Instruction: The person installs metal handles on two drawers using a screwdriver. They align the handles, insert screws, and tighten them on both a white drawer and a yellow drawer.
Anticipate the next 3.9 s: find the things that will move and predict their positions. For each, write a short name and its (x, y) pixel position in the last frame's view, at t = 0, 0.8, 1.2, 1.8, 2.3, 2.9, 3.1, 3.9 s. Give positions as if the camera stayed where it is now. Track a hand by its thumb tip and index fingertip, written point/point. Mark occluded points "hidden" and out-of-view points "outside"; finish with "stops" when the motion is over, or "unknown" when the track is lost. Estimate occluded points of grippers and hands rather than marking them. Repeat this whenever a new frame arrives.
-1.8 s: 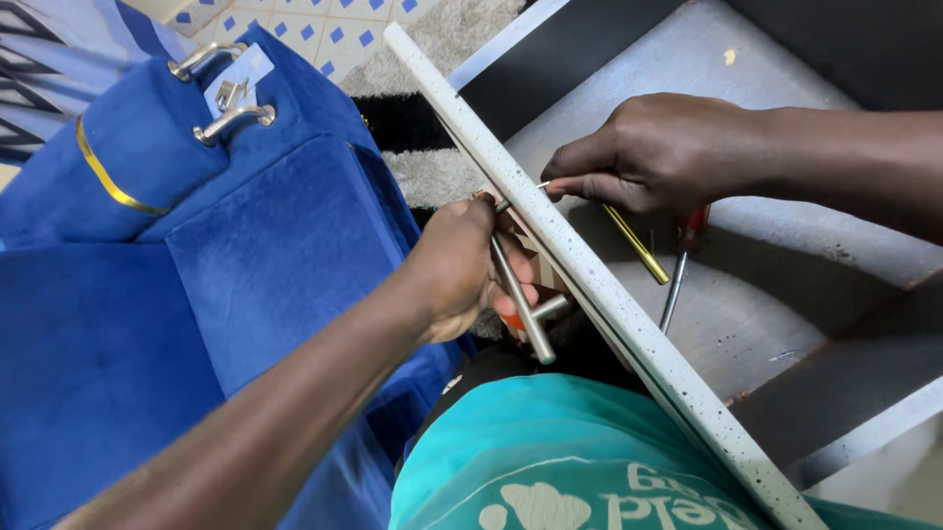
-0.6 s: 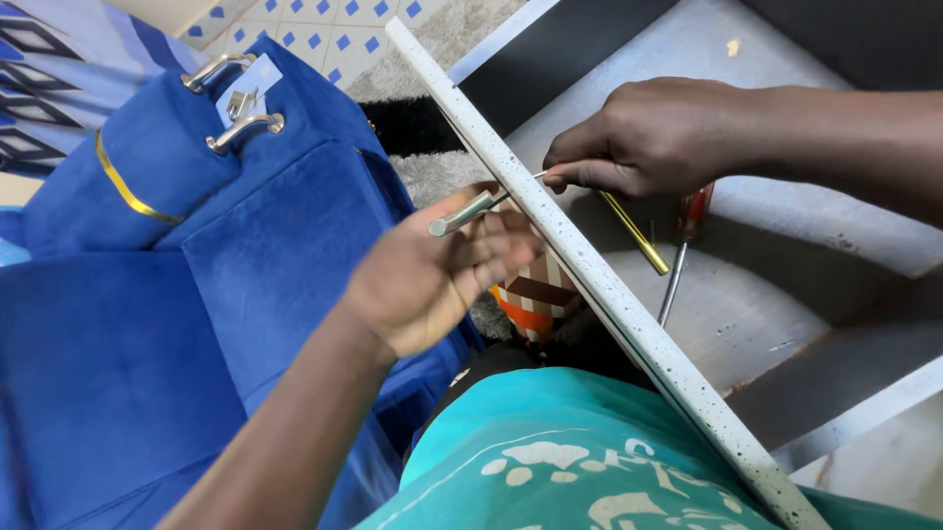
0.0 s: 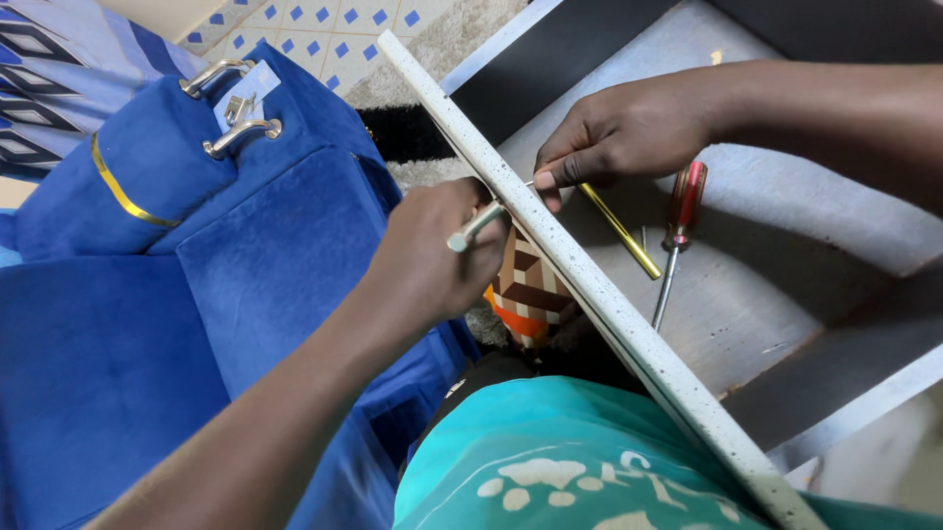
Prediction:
silver bar handle: (471, 231) (494, 218) (445, 190) (442, 186) (458, 203) (455, 203) (459, 209) (515, 268)
left hand: (500, 220)/(471, 240) (514, 222)/(505, 236) (488, 205)/(500, 243) (483, 205)/(498, 236) (477, 195)/(496, 196) (487, 222)/(478, 219) (487, 207)/(470, 193) (500, 228)/(511, 242)
right hand: (536, 191)/(549, 211) (551, 197)/(539, 202) (544, 200)/(542, 205) (540, 200)/(552, 204) (532, 193)/(555, 197) (539, 186)/(550, 179) (541, 181)/(549, 176) (555, 174)/(541, 171)

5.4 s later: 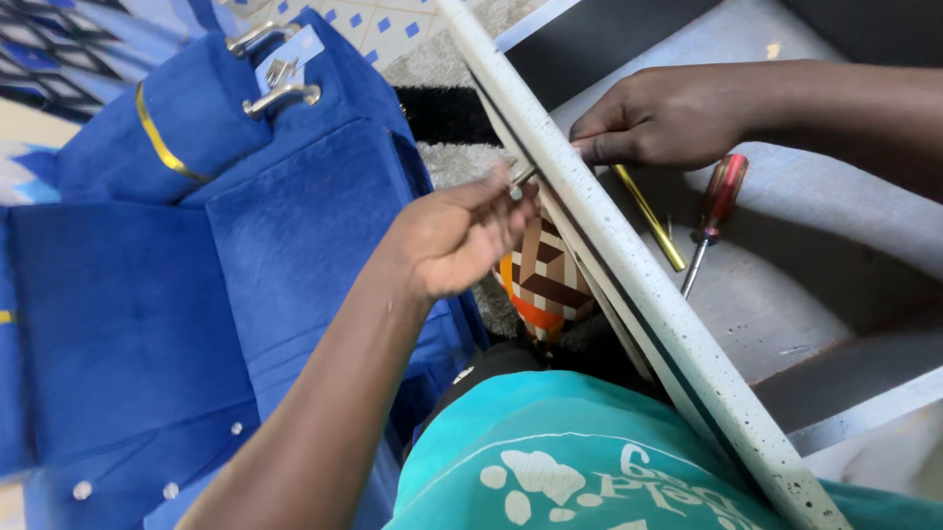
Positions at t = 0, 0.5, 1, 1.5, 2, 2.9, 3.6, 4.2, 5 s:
silver bar handle: (519, 183) (502, 174) (528, 207) (527, 205) (521, 197) (443, 162) (524, 253) (537, 237) (520, 258)
small clear-handled screwdriver: hidden hidden hidden hidden hidden hidden hidden (587, 126) (641, 61)
left hand: (501, 168)/(520, 169) (515, 192)/(526, 180) (507, 190)/(497, 166) (520, 186)/(527, 175) (524, 183)/(524, 152) (500, 176)/(492, 160) (501, 222)/(503, 202) (523, 187)/(528, 196) (511, 197)/(525, 197)
right hand: (567, 165)/(577, 174) (573, 167)/(592, 171) (570, 155)/(597, 165) (576, 163)/(601, 164) (572, 165)/(572, 172) (571, 161)/(557, 149) (562, 159)/(546, 154) (581, 181)/(555, 163) (585, 120)/(600, 112)

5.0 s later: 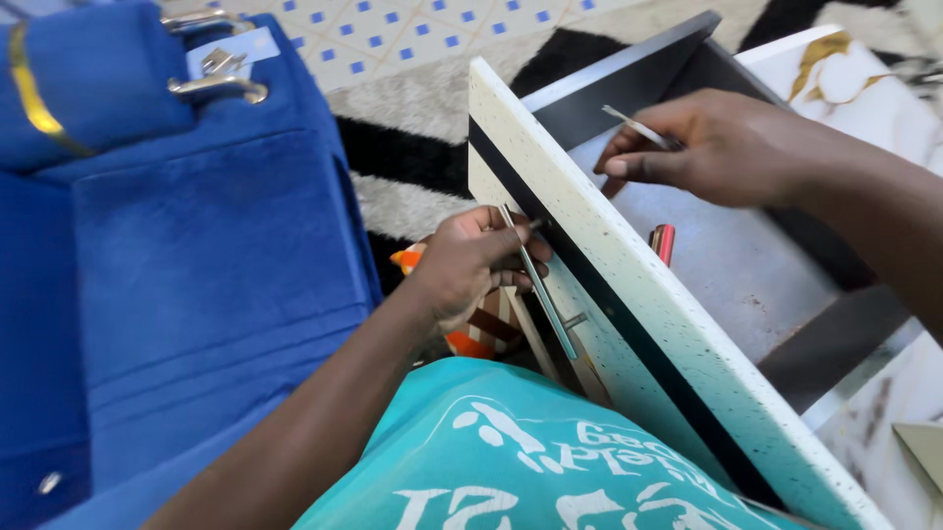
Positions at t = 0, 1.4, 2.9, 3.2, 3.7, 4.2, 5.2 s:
silver bar handle: (538, 283) (570, 280) (551, 249) (561, 242) (588, 282) stops
small clear-handled screwdriver: (656, 137) (752, 418) outside outside outside outside outside
left hand: (524, 228)/(531, 231) (557, 237)/(560, 236) (549, 267)/(544, 255) (574, 249)/(539, 250) (606, 388)/(563, 368) outside outside
right hand: (608, 173)/(610, 171) (679, 363)/(669, 370) outside outside/(888, 459) outside outside outside

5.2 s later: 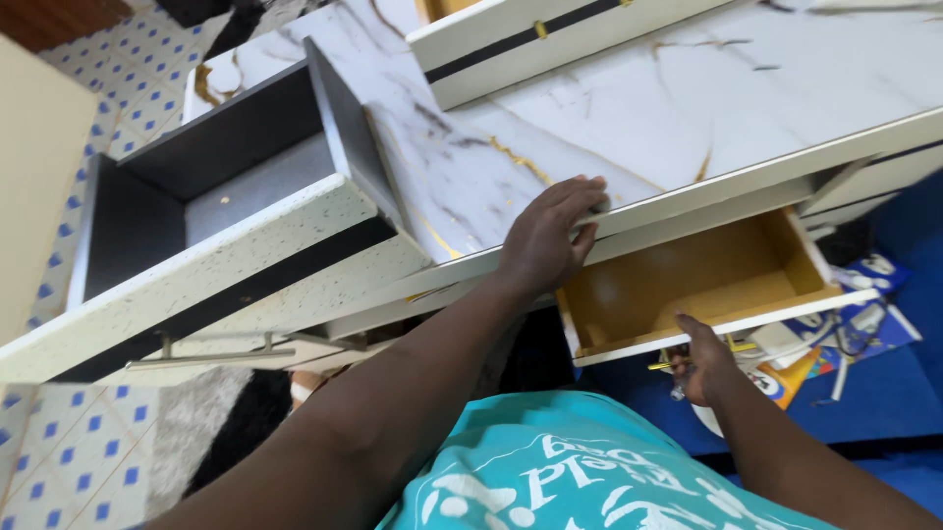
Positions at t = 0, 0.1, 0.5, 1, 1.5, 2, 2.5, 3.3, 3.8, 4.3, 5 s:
small clear-handled screwdriver: (679, 383) (685, 380) (713, 421) (723, 430) (744, 460) hidden hidden (853, 410) (765, 365) (698, 357) (733, 339)
yellow drawer with white front and gold handle: (693, 287) (696, 282) (710, 298) (720, 300) (728, 312) (768, 346) outside (762, 132) (616, 129) (572, 154) (567, 133)
left hand: (595, 225)/(603, 196) (597, 224)/(607, 197) (591, 215)/(600, 189) (586, 211)/(596, 185) (584, 215)/(594, 191) (583, 217)/(595, 193) (592, 222)/(597, 197) (554, 214)/(520, 166) (459, 204)/(456, 189) (431, 220)/(438, 221) (609, 276)/(584, 214)
right hand: (679, 312)/(679, 332) (678, 314)/(680, 334) (704, 350)/(708, 364) (713, 362)/(724, 373) (735, 387)/(748, 399) (824, 412)/(840, 434) outside (841, 286)/(824, 312) (739, 238)/(723, 277) (657, 251)/(646, 268) (698, 244)/(697, 262)

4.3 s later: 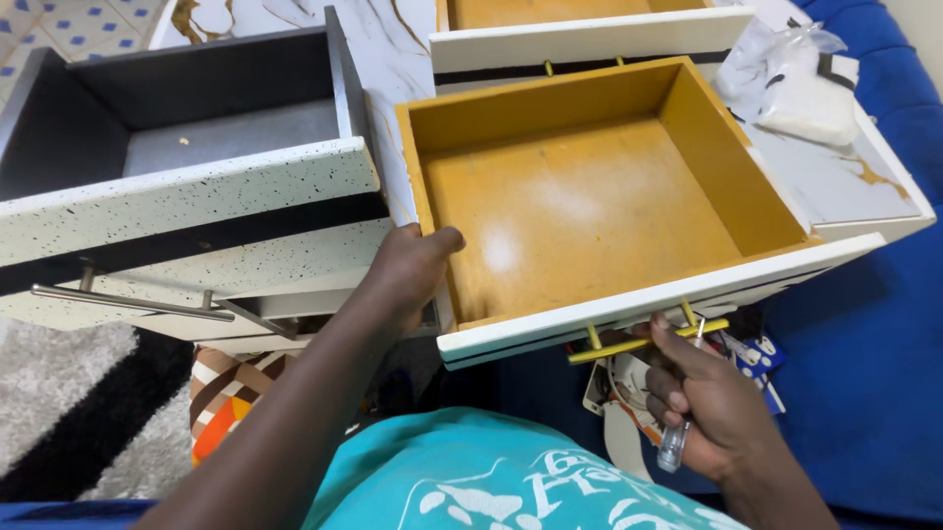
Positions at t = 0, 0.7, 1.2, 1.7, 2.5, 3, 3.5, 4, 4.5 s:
small clear-handled screwdriver: (678, 427) (706, 416) (741, 432) (749, 138) (314, 177) (306, 179) (298, 182) stops
red-handled screwdriver: hidden hidden hidden hidden (308, 213) (295, 192) outside (604, 84) (790, 156)
dark drawer with speckled white front: (184, 159) (184, 159) (184, 159) (184, 159) (184, 159) (223, 163) (217, 173) (292, 246) (292, 246)
yellow drawer with white front and gold handle: (597, 213) (599, 193) (613, 199) (609, 184) (545, 168) (545, 168) (545, 168) (624, 183) (635, 201)
left hand: (461, 236)/(458, 238) (634, 338)/(616, 274) (656, 299)/(654, 249) (561, 285)/(562, 271) (328, 191)/(321, 164) (336, 191)/(327, 191) (238, 218)/(244, 228) (598, 296)/(618, 333) (646, 355)/(632, 413)
right hand: (662, 323)/(647, 336) (696, 326)/(689, 341) (714, 352)/(701, 361) (707, 99)/(696, 80) (310, 188)/(314, 175) (272, 191)/(285, 172) outside (623, 41)/(622, 57) (756, 59)/(752, 53)

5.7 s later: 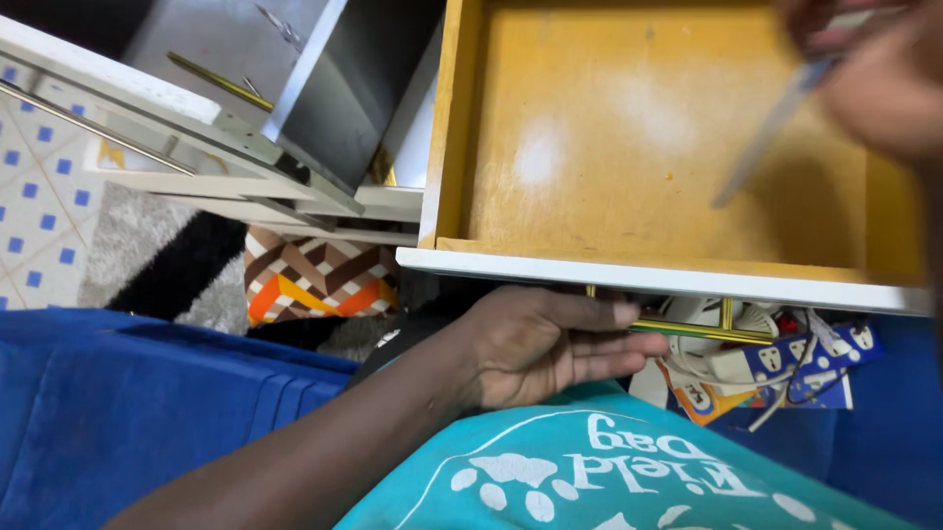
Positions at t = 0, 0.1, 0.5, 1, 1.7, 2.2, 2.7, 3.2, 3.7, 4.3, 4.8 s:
red-handled screwdriver: (825, 56) (713, 87) (633, 139) (597, 144) (586, 130) (587, 133) (592, 140) (597, 137) (591, 139) (602, 130) (606, 135)
yellow drawer with white front and gold handle: (678, 147) (663, 160) (649, 182) (654, 167) (667, 144) (664, 144) (660, 143) (656, 147) (656, 147) (659, 142) (658, 151)
left hand: (628, 302)/(648, 296) (614, 315)/(636, 323) (594, 319)/(616, 331) (588, 305)/(614, 318) (587, 319)/(607, 313) (595, 309)/(615, 301) (591, 314)/(613, 306) (566, 292)/(609, 308) (543, 299)/(585, 297) (548, 282)/(593, 290) (554, 294)/(579, 298)
right hand: outside/(755, 2) outside/(727, 8) (625, 41)/(632, 66) (573, 83)/(583, 76) (566, 69)/(577, 39) (578, 79)/(567, 30) (595, 87)/(581, 35) (598, 76)/(585, 46) (599, 86)/(591, 45) (618, 68)/(601, 72) (602, 73)/(605, 76)

